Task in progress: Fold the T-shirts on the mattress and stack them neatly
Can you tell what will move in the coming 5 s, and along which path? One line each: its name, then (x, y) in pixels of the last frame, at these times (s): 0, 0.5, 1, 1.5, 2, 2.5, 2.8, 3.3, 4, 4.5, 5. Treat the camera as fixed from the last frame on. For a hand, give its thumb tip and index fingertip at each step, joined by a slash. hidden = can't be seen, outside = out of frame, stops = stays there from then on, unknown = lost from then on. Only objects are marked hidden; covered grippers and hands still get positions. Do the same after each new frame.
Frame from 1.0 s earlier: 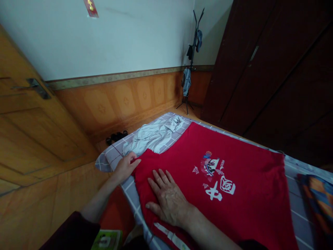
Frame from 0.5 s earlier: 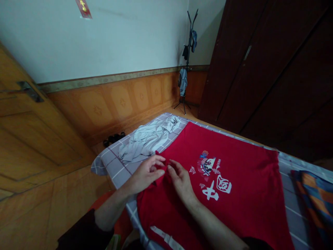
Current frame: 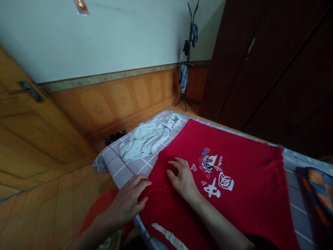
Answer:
left hand: (144, 195)/(153, 184) (140, 193)/(150, 186) (143, 199)/(154, 196) (162, 168)/(167, 166) (164, 170)/(169, 159) (168, 184)/(173, 164) (166, 197)/(171, 174) (168, 188)/(168, 162) (159, 212)/(166, 184) (160, 180)/(162, 164) (159, 162)/(156, 165)
right hand: (170, 170)/(168, 163) (167, 176)/(168, 164) (171, 175)/(173, 159) (164, 198)/(160, 183) (170, 190)/(166, 185) (163, 182)/(163, 164) (167, 177)/(167, 163) (164, 188)/(166, 164) (168, 184)/(168, 163) (179, 167)/(185, 153) (168, 179)/(171, 160)

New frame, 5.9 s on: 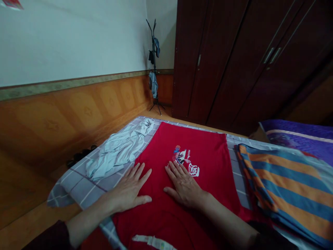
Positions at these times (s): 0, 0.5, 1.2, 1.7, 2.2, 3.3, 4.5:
red printed T-shirt: (181, 177) (181, 177) (179, 173) (177, 174) (177, 173) stops
left hand: (149, 199)/(152, 171) (212, 237)/(226, 213) (213, 244)/(231, 228) (210, 188)/(216, 183) (204, 194)/(218, 197) (199, 190)/(214, 199) outside
right hand: (164, 189)/(166, 168) outside/(245, 228) outside (201, 219)/(195, 203) outside/(206, 244) (229, 197)/(226, 186) (231, 197)/(227, 189)

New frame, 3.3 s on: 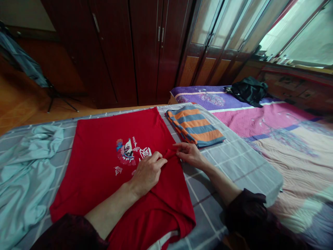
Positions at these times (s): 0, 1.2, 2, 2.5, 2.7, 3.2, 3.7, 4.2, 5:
left hand: (156, 166)/(168, 163) (182, 207)/(178, 206) (182, 206)/(178, 198) (183, 209)/(172, 165) (185, 210)/(172, 164) (182, 206)/(171, 162) (184, 211)/(171, 161) (184, 209)/(173, 162) (180, 204)/(171, 159)
right hand: (175, 154)/(171, 147) (176, 152)/(172, 149) (176, 152)/(171, 149) (172, 159)/(167, 146) (173, 154)/(170, 143) (173, 186)/(168, 164) (168, 178)/(167, 156) (170, 172)/(168, 155) (175, 190)/(171, 164)

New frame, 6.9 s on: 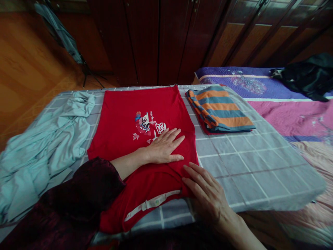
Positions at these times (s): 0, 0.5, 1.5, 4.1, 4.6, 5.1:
red printed T-shirt: (144, 142) (144, 143) (145, 141) (142, 112) (143, 107) (146, 112)
left hand: (183, 159)/(184, 138) (183, 160)/(184, 138) (187, 168)/(192, 142) (89, 137)/(97, 137) (116, 88)/(117, 91) (119, 92)/(117, 90)
right hand: (193, 188)/(181, 181) (196, 195)/(185, 191) (190, 201)/(184, 193) (171, 100)/(177, 114) unknown

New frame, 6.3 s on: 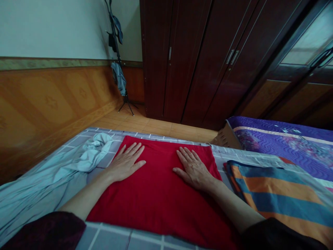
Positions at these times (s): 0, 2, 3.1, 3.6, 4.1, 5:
red printed T-shirt: (162, 182) (160, 238) (166, 222) stops
left hand: (144, 162)/(145, 148) outside outside/(173, 242) (129, 206)/(129, 176) (123, 193)/(123, 171) (149, 189)/(143, 172)

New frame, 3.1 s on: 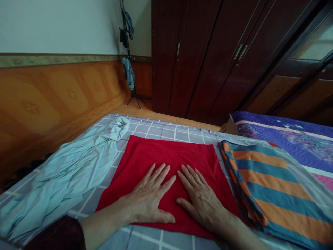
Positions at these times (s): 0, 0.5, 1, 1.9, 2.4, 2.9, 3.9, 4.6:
left hand: (174, 227)/(177, 178) (148, 160)/(147, 144) (143, 154)/(142, 142) (161, 154)/(156, 144) (159, 153)/(155, 142) (157, 157)/(156, 145) (127, 185)/(131, 167) outside/(213, 210)
right hand: (180, 200)/(178, 174) (187, 192)/(191, 169) (186, 191)/(190, 169) (186, 191)/(190, 170) (187, 192)/(189, 171) (187, 191)/(189, 170) (186, 191)/(190, 170) (204, 185)/(191, 169)

